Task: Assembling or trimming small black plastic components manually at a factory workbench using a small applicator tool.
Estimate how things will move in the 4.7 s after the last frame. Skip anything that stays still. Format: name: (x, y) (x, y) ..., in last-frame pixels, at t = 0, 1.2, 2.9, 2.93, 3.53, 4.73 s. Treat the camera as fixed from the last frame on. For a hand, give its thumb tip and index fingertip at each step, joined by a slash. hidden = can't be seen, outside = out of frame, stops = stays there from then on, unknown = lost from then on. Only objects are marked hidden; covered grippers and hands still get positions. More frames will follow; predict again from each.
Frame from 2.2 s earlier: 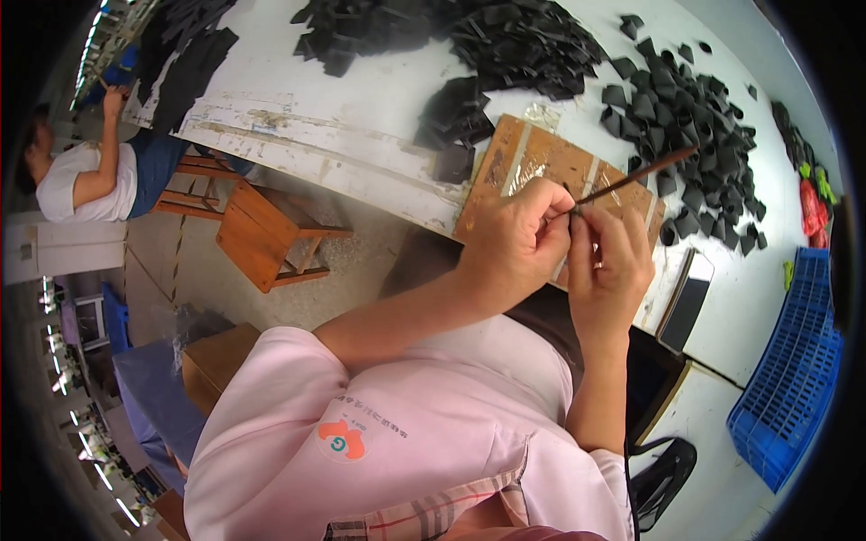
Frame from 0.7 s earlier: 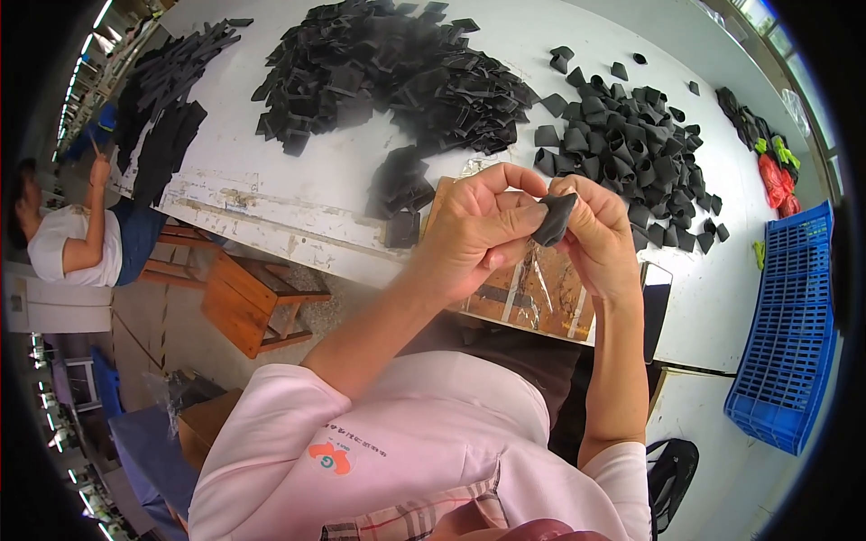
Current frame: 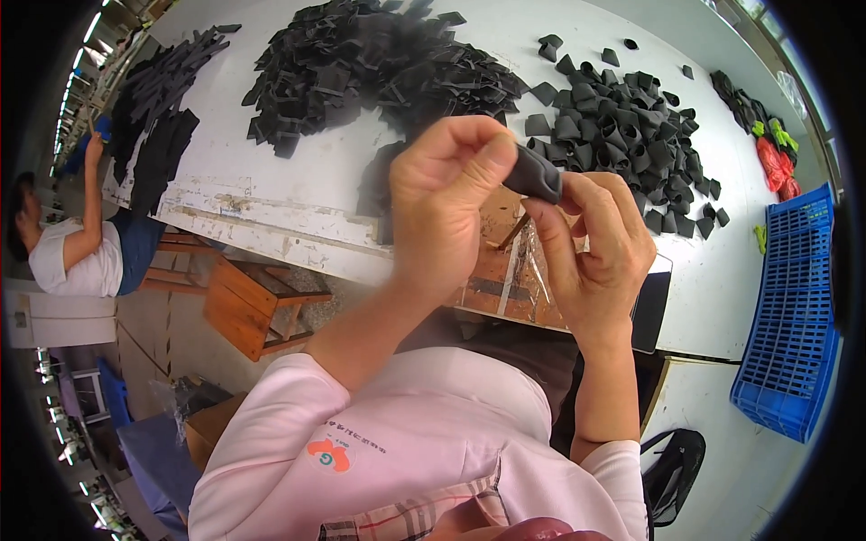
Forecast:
small black fabric piece: hidden hidden (510, 241) (519, 238) (545, 200) (546, 198)
left hand: (502, 151)/(512, 140) (405, 193)/(397, 183) (496, 233)/(499, 212) (499, 228)/(503, 204) (511, 186)/(517, 172) (526, 176)/(515, 123)
right hand: (533, 209)/(559, 186) (631, 174)/(596, 174) (539, 230)/(530, 254) (541, 225)/(532, 249) (565, 167)/(557, 206) (560, 165)/(547, 192)

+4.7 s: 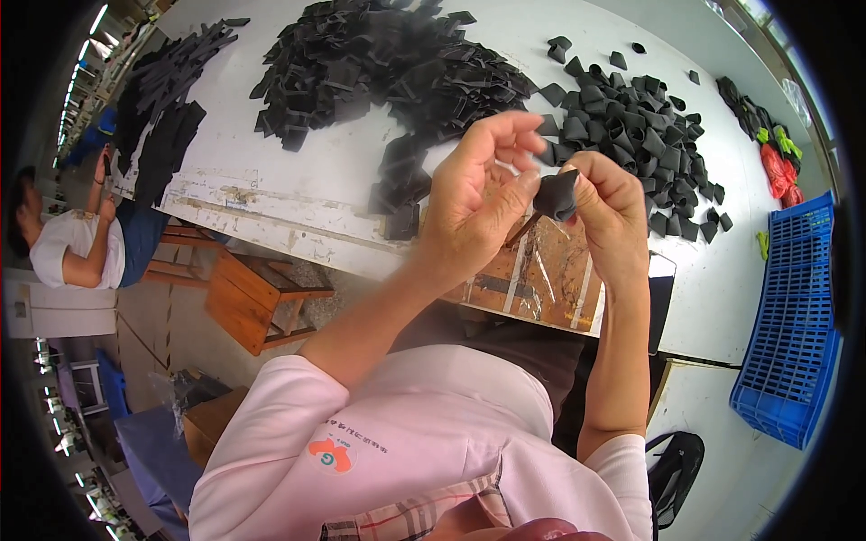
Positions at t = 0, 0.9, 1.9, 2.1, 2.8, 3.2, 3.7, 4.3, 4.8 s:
small black fabric piece: (556, 195) (564, 182) (550, 178) (565, 188) hidden hidden hidden hidden hidden
left hand: (538, 172)/(527, 119) (542, 151)/(539, 147) (537, 178)/(537, 171) (545, 186)/(549, 178) (425, 203)/(419, 189) (402, 224)/(396, 221) (494, 264)/(489, 256) (508, 263)/(508, 262) (501, 241)/(496, 226)
right hand: (571, 163)/(557, 190) (552, 206)/(577, 175) (563, 187)/(571, 187) (560, 196)/(567, 196) (656, 154)/(625, 144) (546, 242)/(541, 243) (539, 244)/(524, 241) (532, 250)/(520, 240) (523, 252)/(526, 246)

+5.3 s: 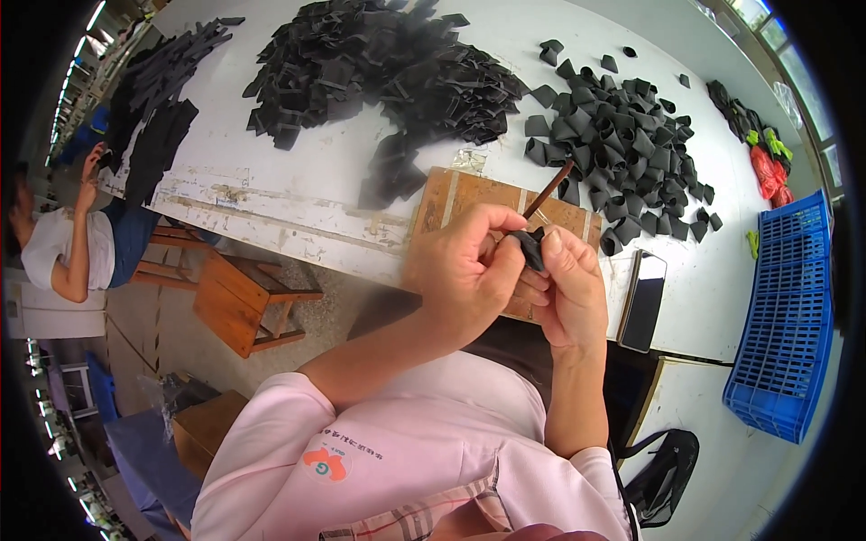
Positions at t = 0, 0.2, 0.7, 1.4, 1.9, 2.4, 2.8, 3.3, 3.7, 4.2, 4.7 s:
small black fabric piece: (530, 249) (553, 226) (543, 182) (545, 183) (566, 193) (537, 171) (513, 184) (506, 175) (503, 178) (489, 178) (487, 186)
left hand: (507, 240)/(513, 226) (515, 210)/(534, 186) (530, 191)/(543, 161) (523, 190)/(533, 166) (557, 178)/(563, 158) (502, 146)/(508, 143) (488, 172)/(496, 158) (514, 180)/(503, 177) (506, 185)/(503, 195) (469, 178)/(490, 177) (470, 185)/(486, 196)
right hand: (552, 236)/(544, 260) (583, 189)/(571, 227) (560, 161)/(552, 195) (557, 160)/(550, 194) (540, 205)/(573, 185) (551, 187)/(560, 186) (537, 202)/(545, 187) (527, 201)/(532, 182) (528, 204)/(530, 184) (516, 205)/(519, 192) (516, 204)/(520, 191)

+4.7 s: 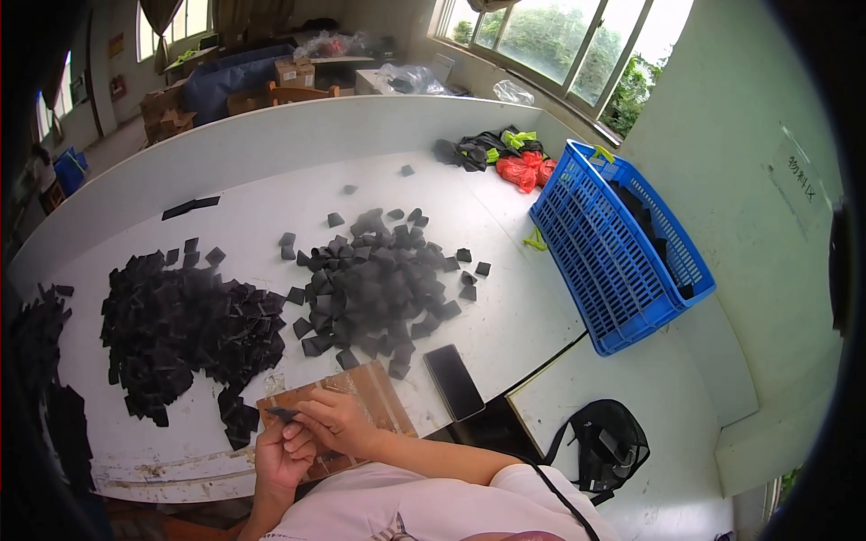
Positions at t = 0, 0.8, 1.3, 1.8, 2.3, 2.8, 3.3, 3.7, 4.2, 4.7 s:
small black fabric piece: (283, 414) (300, 375) hidden hidden hidden hidden hidden hidden hidden hidden
small stack of flat black fabric pieces: (238, 417) (238, 417) (238, 417) (232, 403) (248, 415) (249, 430) (247, 432) (248, 433) (240, 434) (230, 433)
left hand: (277, 414)/(288, 417) (286, 448)/(289, 454) (251, 441)/(245, 440) (248, 410)/(237, 400) (256, 426)/(255, 413) (266, 433)/(249, 414) (260, 441)/(254, 423) (268, 444)/(264, 436) (268, 440)/(267, 438) (249, 431)/(247, 429)
right hand: (302, 417)/(298, 410) (313, 380)/(322, 379) (349, 402)/(348, 399) (362, 416)/(360, 412) stops

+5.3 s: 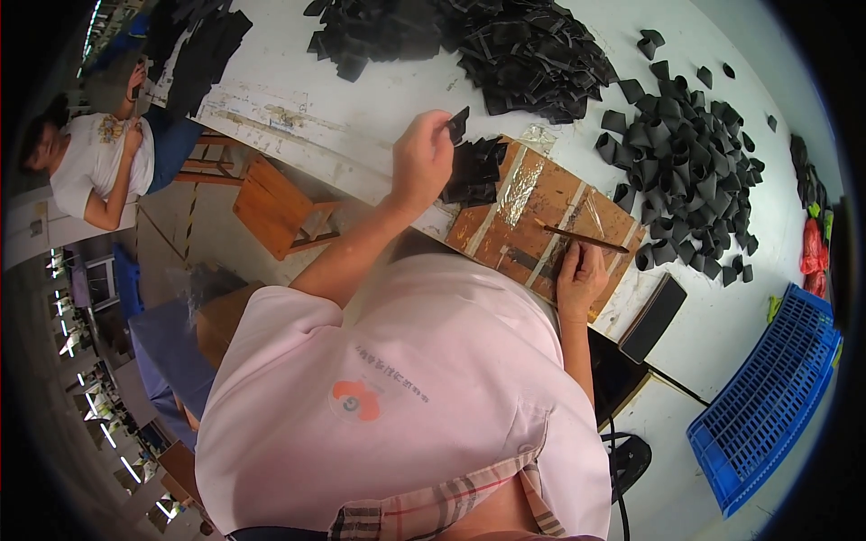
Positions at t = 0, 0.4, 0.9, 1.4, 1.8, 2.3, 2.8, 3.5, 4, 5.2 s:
small black fabric piece: (457, 126) (476, 141) (500, 162) (525, 185) (540, 250) (546, 295) (544, 280) (551, 271) (605, 225) (602, 214)
left hand: (445, 133)/(446, 119) (478, 181)/(486, 174) (472, 169)/(472, 167) (510, 189)/(503, 186) (531, 256)/(533, 250) (537, 278)/(542, 276) (533, 280)/(533, 274) (543, 257)/(549, 248) (588, 205)/(600, 186) (572, 178)/(584, 179)
right hand: (577, 248)/(579, 237) (577, 247)/(578, 239) (577, 245)/(577, 240) (576, 246)/(577, 242) (576, 257)/(566, 247) (566, 276)/(558, 274) (546, 285)/(560, 279) (574, 276)/(561, 279) (626, 204)/(613, 232) (610, 227)/(622, 230)

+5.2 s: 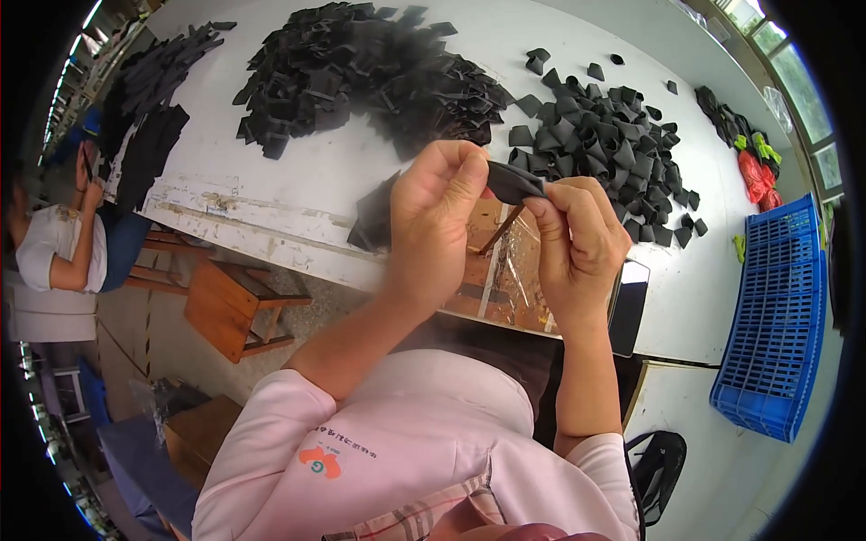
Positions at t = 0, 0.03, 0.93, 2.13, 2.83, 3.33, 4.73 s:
small black fabric piece: (514, 184) (515, 187) (533, 180) hidden hidden hidden hidden
small black fabric piece: hidden hidden hidden (433, 256) (481, 290) (473, 266) (527, 201)
left hand: (472, 158)/(485, 159) (473, 163)/(487, 163) (516, 198)/(519, 208) (403, 246)/(407, 251) (466, 286)/(469, 280) (463, 267)/(461, 262) (523, 188)/(527, 146)
right hand: (528, 196)/(541, 193) (527, 198)/(539, 195) (546, 197)/(553, 201) (483, 269)/(479, 262) (485, 272)/(485, 269) (482, 276)/(485, 271) (546, 177)/(539, 193)

